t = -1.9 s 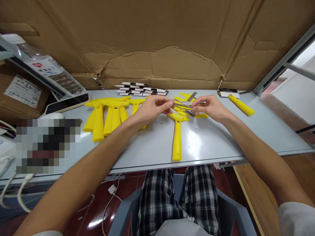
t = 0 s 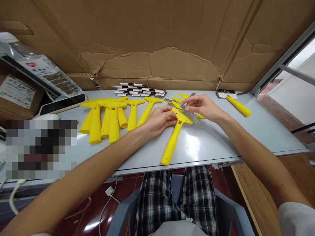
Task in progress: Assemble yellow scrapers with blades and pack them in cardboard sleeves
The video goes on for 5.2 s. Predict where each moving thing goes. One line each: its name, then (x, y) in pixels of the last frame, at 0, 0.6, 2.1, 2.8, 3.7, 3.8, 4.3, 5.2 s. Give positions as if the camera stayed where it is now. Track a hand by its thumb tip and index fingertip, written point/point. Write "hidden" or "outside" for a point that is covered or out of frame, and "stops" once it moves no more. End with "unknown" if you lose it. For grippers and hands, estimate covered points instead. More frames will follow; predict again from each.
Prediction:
yellow scraper handle: (173, 138) (175, 138) (173, 132) (175, 132) (180, 130) stops
metal scraper blade: (190, 115) (181, 113) (173, 106) stops
left hand: (179, 114)/(179, 110) (178, 112)/(178, 109) (168, 106)/(162, 100) (167, 104)/(162, 100) (169, 105)/(162, 99) (169, 106)/(161, 100) (172, 107)/(167, 102) (171, 108)/(166, 101)
right hand: (184, 110)/(181, 104) (173, 110)/(177, 104) (182, 106)/(182, 106) (181, 107)/(182, 106) (184, 106)/(183, 103) stops

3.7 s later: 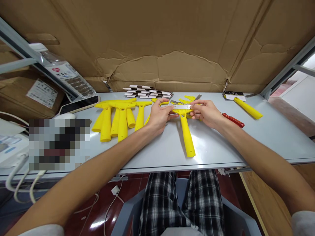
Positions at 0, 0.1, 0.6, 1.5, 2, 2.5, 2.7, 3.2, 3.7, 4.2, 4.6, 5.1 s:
left hand: (176, 107)/(168, 101) (175, 107)/(168, 101) (179, 108)/(174, 103) (177, 109)/(173, 102) (177, 109)/(172, 102) (176, 108)/(171, 102) (177, 108)/(172, 102) (178, 109)/(173, 102) stops
right hand: (190, 108)/(190, 105) (189, 108)/(189, 106) (188, 109)/(188, 106) (190, 108)/(189, 103) (192, 103)/(192, 104) (209, 120)/(205, 115) (208, 120)/(205, 116) (207, 122)/(207, 117) (215, 121)/(209, 116) (212, 123)/(207, 116) (212, 124)/(209, 119) (209, 118)/(210, 116)

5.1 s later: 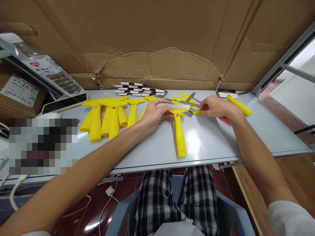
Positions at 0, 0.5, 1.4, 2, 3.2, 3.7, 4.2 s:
yellow blade cover plate: (199, 113) (193, 99) (181, 98) (177, 106) (169, 99) (170, 98) (166, 102)
left hand: (172, 108)/(168, 102) (173, 108)/(170, 103) (172, 109)/(173, 106) (171, 104)/(174, 105) (165, 99)/(160, 94) (169, 101)/(164, 97) (172, 103)/(165, 101)
right hand: (203, 115)/(203, 114) (197, 99)/(200, 99) (186, 103)/(187, 98) (180, 107)/(182, 105) (182, 106)/(185, 107) (182, 106)/(185, 105) (181, 107)/(183, 105)

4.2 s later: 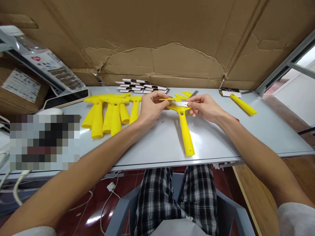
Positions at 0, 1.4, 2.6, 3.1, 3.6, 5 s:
yellow blade cover plate: (169, 100) (173, 116) (170, 130) (170, 130) (171, 132) (183, 105)
left hand: (174, 101)/(168, 99) (178, 105)/(176, 104) (177, 103)/(174, 102) (173, 105)/(173, 99) (171, 130)/(173, 126) (181, 105)/(178, 107)

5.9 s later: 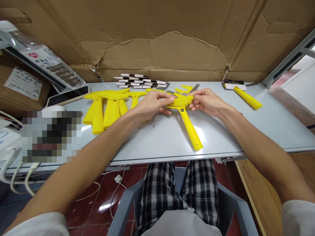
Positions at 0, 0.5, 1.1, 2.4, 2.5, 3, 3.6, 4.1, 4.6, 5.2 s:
yellow scraper handle: (190, 126) (190, 126) (188, 123) (168, 128) (168, 128) (175, 129) (174, 129) (175, 128) (172, 132) (171, 133)
metal scraper blade: hidden hidden (179, 95) (179, 99) (179, 99) (182, 100) (182, 100) (180, 99) (185, 105) (186, 106)
yellow blade cover plate: (182, 101) (182, 104) (180, 99) (178, 103) (179, 103) (181, 104) (180, 104) (179, 103) (183, 108) (184, 109)
left hand: (179, 99)/(176, 101) (180, 103)/(173, 99) (177, 99)/(175, 102) (177, 105)/(182, 107) (178, 106)/(182, 107) (180, 106)/(182, 109) (180, 107)/(182, 109) (179, 105)/(180, 107) (183, 110)/(184, 114) (185, 112)/(186, 116)
right hand: (188, 100)/(186, 98) (189, 99)/(186, 98) (188, 97)/(188, 94) (185, 107)/(182, 102) (185, 108)/(182, 102) (184, 102)/(185, 99) (200, 95)/(198, 94) (197, 101)/(192, 101) (195, 103)/(194, 104) (185, 100)/(184, 101)

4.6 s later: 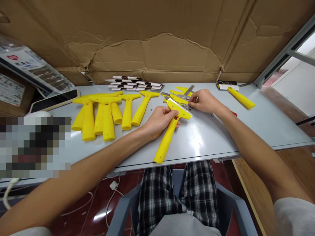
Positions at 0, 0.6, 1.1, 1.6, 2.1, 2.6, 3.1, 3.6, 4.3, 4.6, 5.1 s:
yellow scraper handle: (167, 135) (167, 136) (167, 137) (168, 137) (169, 134) (170, 132) (164, 132) (164, 127) (164, 122) (169, 116) (171, 116)
metal scraper blade: (180, 107) (181, 108) (180, 107) (178, 106) (177, 105) (176, 102) (177, 102) (181, 100) (181, 102) (183, 103) hidden
left hand: (178, 112)/(180, 116) (180, 114)/(181, 118) (180, 114)/(181, 118) (181, 113)/(181, 119) (179, 111)/(179, 116) (176, 107)/(177, 112) (177, 110)/(179, 114) (176, 116)/(177, 102) (172, 116)/(176, 107) (171, 117)/(174, 102) (172, 119)/(176, 105)
right hand: (191, 104)/(190, 105) (180, 102)/(179, 103) (176, 109)/(176, 109) (177, 108)/(176, 107) (183, 102)/(175, 103) (183, 97)/(180, 96) (179, 112)/(182, 114) (180, 110)/(185, 112) (186, 95)/(185, 105) (182, 104)/(182, 109) (179, 111)/(183, 113)

